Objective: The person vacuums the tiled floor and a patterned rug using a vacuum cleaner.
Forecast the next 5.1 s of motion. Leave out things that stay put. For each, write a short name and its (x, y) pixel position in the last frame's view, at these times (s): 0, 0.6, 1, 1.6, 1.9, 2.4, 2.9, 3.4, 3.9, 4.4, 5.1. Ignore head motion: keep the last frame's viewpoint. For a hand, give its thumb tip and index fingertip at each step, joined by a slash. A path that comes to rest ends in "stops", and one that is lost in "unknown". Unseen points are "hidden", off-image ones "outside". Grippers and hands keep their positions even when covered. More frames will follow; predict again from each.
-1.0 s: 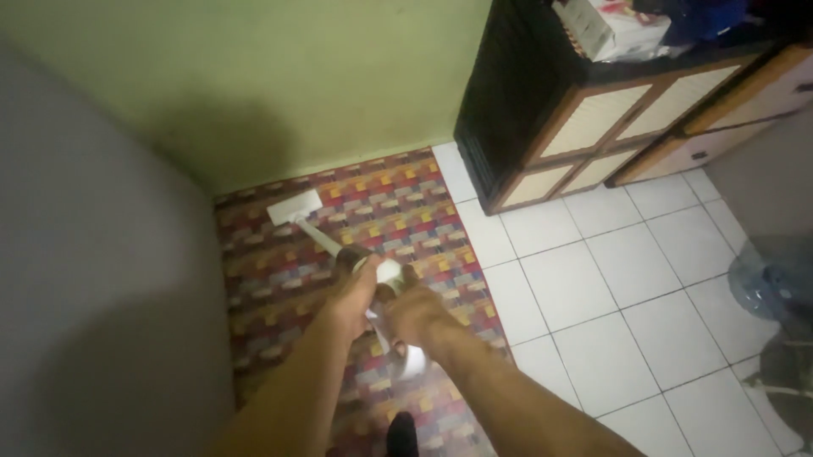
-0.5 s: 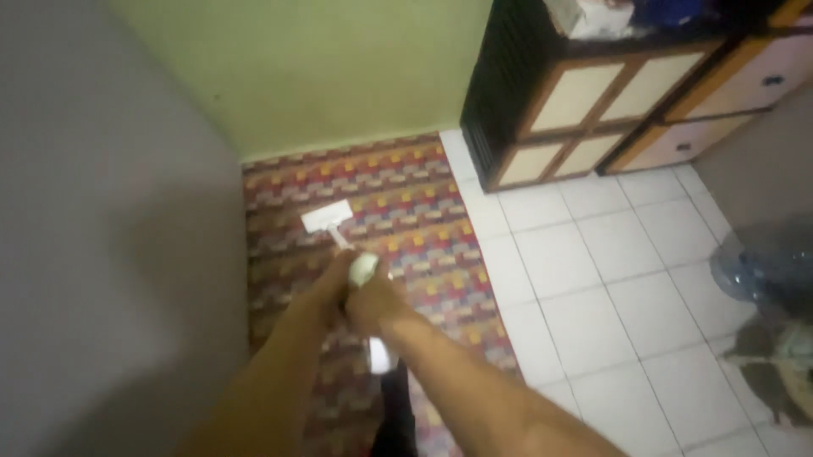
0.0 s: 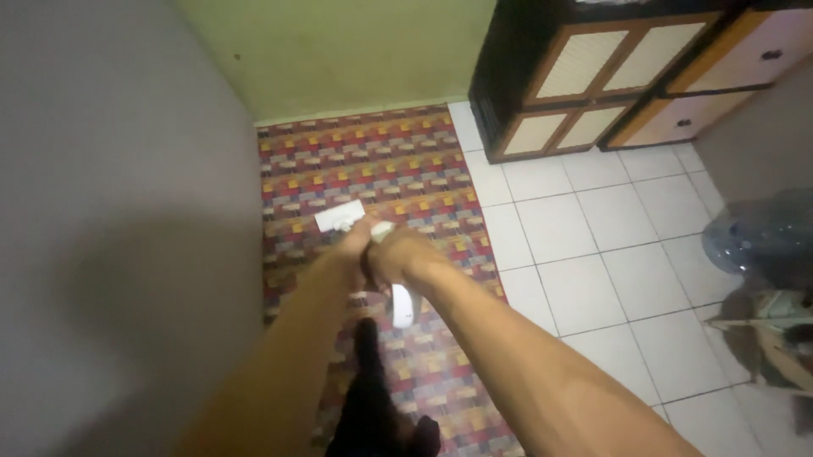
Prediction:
white stick vacuum cleaner: (373, 249) (323, 144) (305, 143) (311, 195) (339, 250) (319, 224) (288, 156) (288, 178) (324, 247) (302, 203) (298, 165)
left hand: (381, 213)/(396, 227) (335, 126)/(347, 143) (331, 142)/(332, 148) (336, 181)/(345, 194) (355, 229)/(366, 243) (346, 201)/(347, 211) (314, 155)/(311, 161) (324, 176)/(308, 180) (340, 226)/(341, 247) (306, 188)/(338, 201) (322, 149)/(322, 155)
right hand: (377, 264)/(382, 269) (330, 172)/(327, 160) (302, 137)/(300, 154) (318, 199)/(310, 215) (348, 275)/(341, 282) (320, 236)/(332, 229) (290, 165)/(306, 173) (295, 177)/(283, 194) (333, 266)/(334, 260) (310, 233)/(310, 210) (301, 161)/(314, 178)

